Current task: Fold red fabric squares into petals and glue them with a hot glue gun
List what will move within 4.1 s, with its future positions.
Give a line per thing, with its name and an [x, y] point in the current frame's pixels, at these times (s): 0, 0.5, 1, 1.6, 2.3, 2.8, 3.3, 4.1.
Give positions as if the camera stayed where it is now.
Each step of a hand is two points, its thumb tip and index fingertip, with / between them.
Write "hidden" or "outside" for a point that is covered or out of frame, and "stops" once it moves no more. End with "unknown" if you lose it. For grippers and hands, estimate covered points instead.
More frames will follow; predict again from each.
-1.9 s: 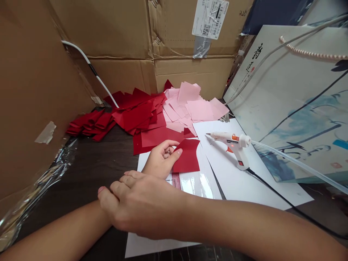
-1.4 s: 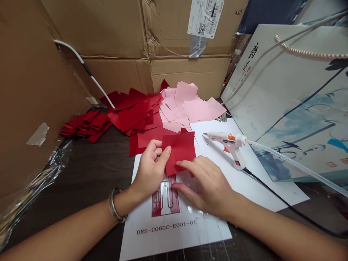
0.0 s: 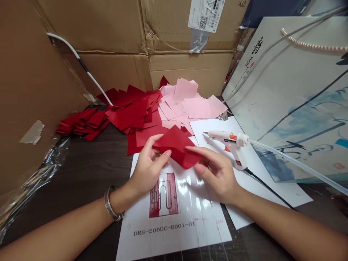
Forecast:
red fabric square: [178, 146] [183, 162] [184, 163] stops
left hand: [172, 151]/[167, 137] [176, 162]/[171, 150] [178, 163]/[182, 162] [176, 165]/[182, 163] [178, 168]/[187, 161] [180, 168]/[184, 157] stops
right hand: [192, 164]/[186, 150] [191, 165]/[185, 160] [193, 168]/[187, 157] [200, 162]/[192, 150] [195, 167]/[186, 155] [195, 168]/[186, 153] [195, 167]/[187, 153] [196, 167]/[187, 159]

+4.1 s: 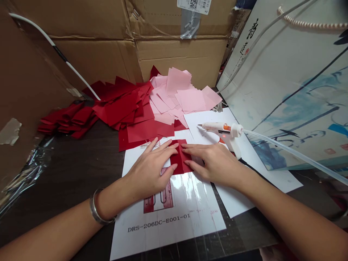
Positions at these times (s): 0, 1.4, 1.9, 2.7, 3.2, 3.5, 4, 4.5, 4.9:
left hand: [173, 165]/[180, 152] [176, 166]/[180, 149] [176, 167]/[178, 149] [173, 162]/[179, 146] [173, 169]/[178, 148] [163, 163]/[172, 146] [162, 162]/[170, 148] [168, 161]/[175, 143] [171, 163]/[179, 149]
right hand: [189, 160]/[181, 153] [191, 160]/[184, 154] [173, 184]/[171, 159] [169, 232]/[184, 192] [174, 186]/[173, 173] [173, 189]/[173, 174] [173, 190]/[174, 175] [173, 187]/[173, 175] [176, 184]/[171, 172]

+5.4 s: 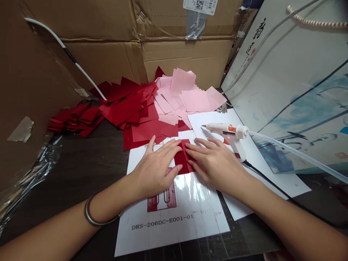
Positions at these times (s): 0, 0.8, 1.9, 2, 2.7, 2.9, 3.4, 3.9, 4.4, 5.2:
white hot glue gun: [230, 133] [230, 133] [230, 133] [230, 133] [217, 117] [214, 126] [217, 132] [215, 133] [215, 133] [217, 135]
right hand: [192, 159]/[184, 152] [191, 169]/[177, 163] [239, 176]/[259, 154] [237, 163]/[255, 140] [211, 125]/[210, 125] [212, 135]/[213, 138] [218, 139]/[217, 146] [215, 140]/[212, 141] [215, 141]/[214, 143] [217, 143]/[212, 141]

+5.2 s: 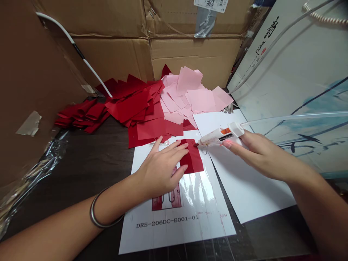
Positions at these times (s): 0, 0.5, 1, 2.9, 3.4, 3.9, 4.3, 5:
white hot glue gun: [225, 135] [227, 135] [233, 148] hidden [227, 148] [225, 145] [223, 143] [232, 121]
right hand: [225, 143]/[219, 141] [228, 145]/[228, 150] [237, 156]/[235, 161] unknown

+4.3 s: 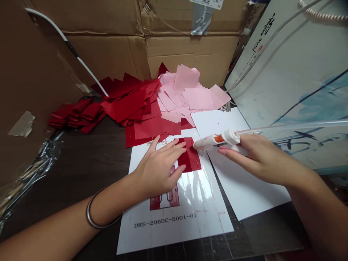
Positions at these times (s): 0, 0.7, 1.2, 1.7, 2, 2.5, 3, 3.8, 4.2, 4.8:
white hot glue gun: [220, 141] [229, 119] [233, 119] stops
left hand: [182, 166]/[187, 150] [182, 166]/[187, 151] [182, 166]/[187, 151] [183, 166]/[187, 148] [183, 167]/[187, 149] [183, 167]/[188, 148] [184, 166]/[184, 154] [182, 164]/[184, 157] [181, 164]/[182, 155] [178, 160]/[179, 153]
right hand: [222, 151]/[234, 156] [224, 126]/[225, 130] [226, 125]/[230, 131] [227, 144]/[229, 146] [206, 142]/[204, 159] [201, 146]/[204, 160] [198, 154]/[188, 151] [194, 160]/[184, 149] [192, 161]/[183, 150] [191, 163]/[182, 151]

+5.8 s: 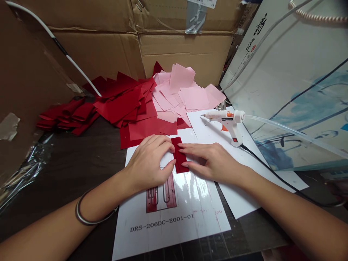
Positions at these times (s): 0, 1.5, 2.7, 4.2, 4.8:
left hand: [172, 160]/[175, 155] [172, 159]/[182, 147] [171, 160]/[180, 147] [180, 152]/[178, 158] [183, 156]/[183, 157]
right hand: [186, 164]/[177, 152] [187, 166]/[179, 158] [188, 172]/[183, 169] [176, 175]/[191, 181] [178, 169]/[179, 176]

